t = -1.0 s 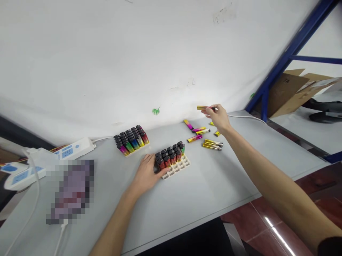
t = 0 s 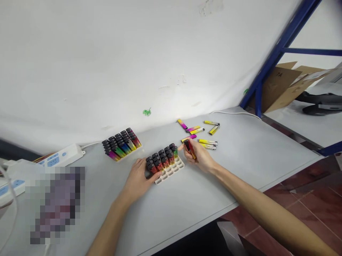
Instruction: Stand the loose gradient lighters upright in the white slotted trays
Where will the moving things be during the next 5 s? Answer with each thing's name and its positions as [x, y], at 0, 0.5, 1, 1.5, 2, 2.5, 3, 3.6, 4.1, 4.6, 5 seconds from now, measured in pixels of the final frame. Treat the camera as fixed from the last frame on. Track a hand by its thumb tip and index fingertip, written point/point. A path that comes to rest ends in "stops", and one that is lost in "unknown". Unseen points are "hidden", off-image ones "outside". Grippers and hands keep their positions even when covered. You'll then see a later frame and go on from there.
red-yellow gradient lighter: [190, 149] [189, 152] [189, 152] [189, 151] [183, 149] [178, 154] stops
yellow-silver gradient lighter: [208, 147] [208, 147] [208, 147] [208, 147] [208, 147] [208, 147] [208, 147] [205, 146] [210, 144] [203, 140] [196, 144]
left hand: [160, 170]/[155, 166] [159, 170]/[154, 166] [160, 170]/[155, 167] [160, 170]/[155, 165] [160, 171]/[156, 166] [160, 171]/[156, 164] [159, 171]/[155, 164] [163, 185]/[153, 166] stops
right hand: [188, 138]/[182, 150] [185, 142]/[191, 160] [185, 141]/[191, 159] [188, 140]/[188, 157] [183, 147]/[182, 148] [180, 153]/[181, 150] [179, 154]/[179, 155] [211, 147]/[212, 149] [215, 151]/[215, 146] [200, 135]/[202, 137] [196, 136]/[190, 143]

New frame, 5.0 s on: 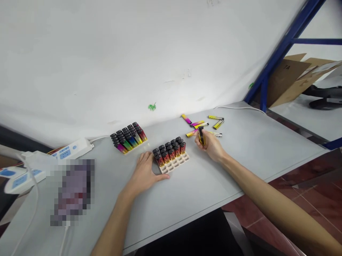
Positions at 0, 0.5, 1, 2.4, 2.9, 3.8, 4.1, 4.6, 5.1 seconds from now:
yellow-silver gradient lighter: [202, 137] [204, 139] [204, 140] [161, 163] [161, 163] [154, 169] [158, 164] [161, 163] [162, 164]
left hand: [169, 174]/[159, 158] [169, 174]/[160, 156] [168, 174]/[160, 157] [168, 170]/[159, 163] [168, 166]/[158, 163] [159, 169]/[158, 167] [165, 168]/[158, 165] [166, 168]/[158, 164] [165, 167]/[159, 152]
right hand: [202, 129]/[196, 137] [201, 132]/[205, 146] [200, 130]/[205, 146] [166, 164]/[164, 164] [165, 163]/[168, 165] [155, 170]/[154, 166] [160, 166]/[160, 162] [163, 165]/[162, 159] [218, 136]/[220, 132]

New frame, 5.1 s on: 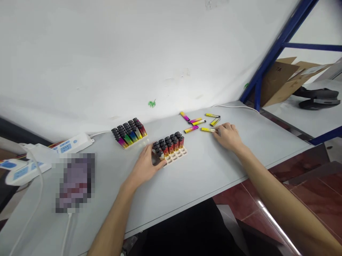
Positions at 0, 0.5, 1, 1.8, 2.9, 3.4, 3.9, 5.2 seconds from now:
yellow-silver gradient lighter: [209, 130] [203, 131] [196, 133] [203, 134] [197, 138] [170, 153] [167, 155] [167, 155]
left hand: [164, 160]/[158, 146] [164, 161]/[158, 144] [164, 161]/[159, 144] [168, 166]/[160, 147] stops
right hand: [215, 132]/[216, 129] [199, 123]/[197, 124] [191, 133]/[191, 136] [202, 127]/[207, 140] [193, 141]/[194, 141] [172, 156]/[169, 152] [174, 143]/[185, 152] [205, 114]/[204, 123]

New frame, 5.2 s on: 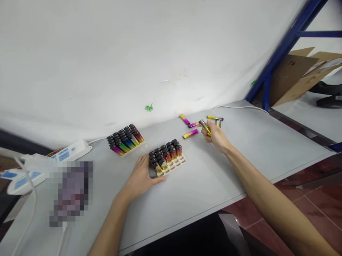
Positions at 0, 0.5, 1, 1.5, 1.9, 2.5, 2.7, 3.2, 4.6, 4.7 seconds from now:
yellow-silver gradient lighter: [206, 128] [200, 134] [202, 134] [202, 135] [196, 140] [173, 159] [172, 160] [170, 161] stops
yellow-silver gradient lighter: [218, 124] [218, 124] [218, 124] [218, 124] [218, 124] [218, 124] [218, 124] [216, 124] [208, 130] [209, 131]
right hand: [205, 120]/[204, 129] [199, 124]/[199, 139] [200, 128]/[204, 140] [200, 128]/[204, 140] [193, 136]/[193, 142] [171, 163]/[170, 159] [173, 163]/[170, 160] [211, 123]/[215, 123] [208, 121]/[210, 136] [209, 120]/[210, 135]

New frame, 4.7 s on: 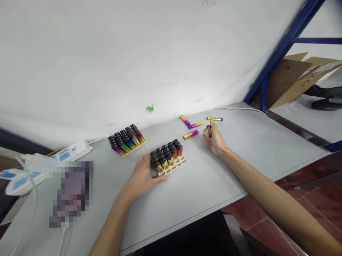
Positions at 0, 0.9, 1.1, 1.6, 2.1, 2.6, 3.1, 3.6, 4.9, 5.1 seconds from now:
yellow-silver gradient lighter: [209, 131] [186, 148] [179, 155] [176, 158] stops
yellow-silver gradient lighter: [215, 119] [215, 119] [215, 119] [215, 119] [215, 119] [214, 119] [207, 124] [210, 128] [200, 139] [193, 148]
right hand: [209, 120]/[210, 135] [185, 149]/[185, 145] [178, 160]/[176, 155] [177, 160]/[177, 154] [214, 121]/[216, 114] [216, 121]/[219, 121] [201, 122]/[203, 126] [211, 118]/[211, 135] [199, 131]/[199, 140] [192, 146]/[195, 150]

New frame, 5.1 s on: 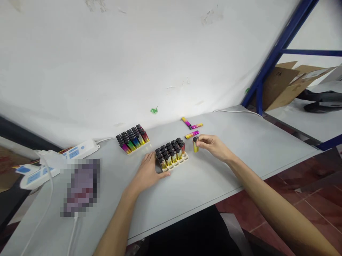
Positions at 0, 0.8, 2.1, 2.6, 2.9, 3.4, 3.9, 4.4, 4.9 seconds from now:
yellow-silver gradient lighter: [196, 144] [184, 150] [184, 150] [184, 150] [184, 150] [184, 150] [184, 150] [184, 150] hidden
magenta-yellow gradient lighter: [192, 134] [192, 134] [202, 134] [201, 135] [200, 137] [195, 152] [168, 164] [165, 165] [164, 165]
right hand: [195, 143]/[197, 147] [194, 148]/[190, 150] [200, 127]/[203, 137] [199, 126]/[201, 138] [197, 129]/[200, 139] [192, 149]/[195, 153] [168, 168]/[166, 163] [165, 169]/[164, 165] [176, 150]/[185, 158]

